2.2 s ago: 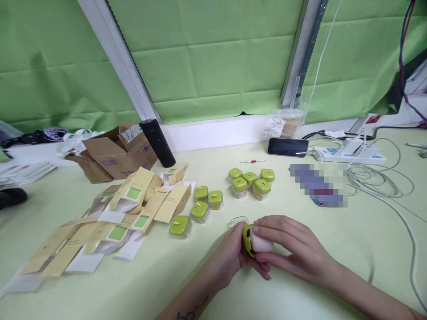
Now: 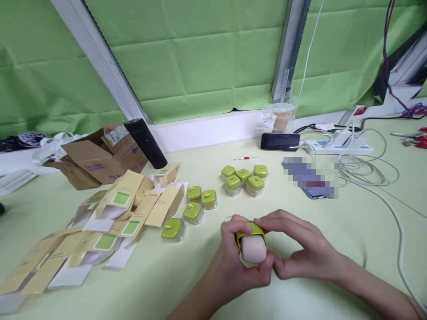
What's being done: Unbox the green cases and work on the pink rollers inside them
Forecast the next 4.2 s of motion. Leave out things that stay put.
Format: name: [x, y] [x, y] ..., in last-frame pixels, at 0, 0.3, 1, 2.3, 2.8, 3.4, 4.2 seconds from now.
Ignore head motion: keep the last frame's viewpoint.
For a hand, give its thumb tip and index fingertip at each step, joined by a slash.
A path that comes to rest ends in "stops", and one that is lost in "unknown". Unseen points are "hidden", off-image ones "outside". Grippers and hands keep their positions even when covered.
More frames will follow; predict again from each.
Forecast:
green case top with pink roller: [252, 244] [255, 248] [251, 242] [252, 221] [242, 214] [240, 227] [241, 229]
left hand: [266, 259]/[251, 233] [268, 262]/[262, 234] [272, 260]/[255, 230] [255, 230]/[248, 203] [251, 240]/[231, 197] [246, 250]/[238, 228] [248, 251]/[238, 225]
right hand: [272, 250]/[257, 228] [272, 253]/[262, 234] [267, 256]/[258, 223] [258, 237]/[251, 212] [246, 220]/[239, 205] [241, 239]/[235, 223] [243, 246]/[236, 228]

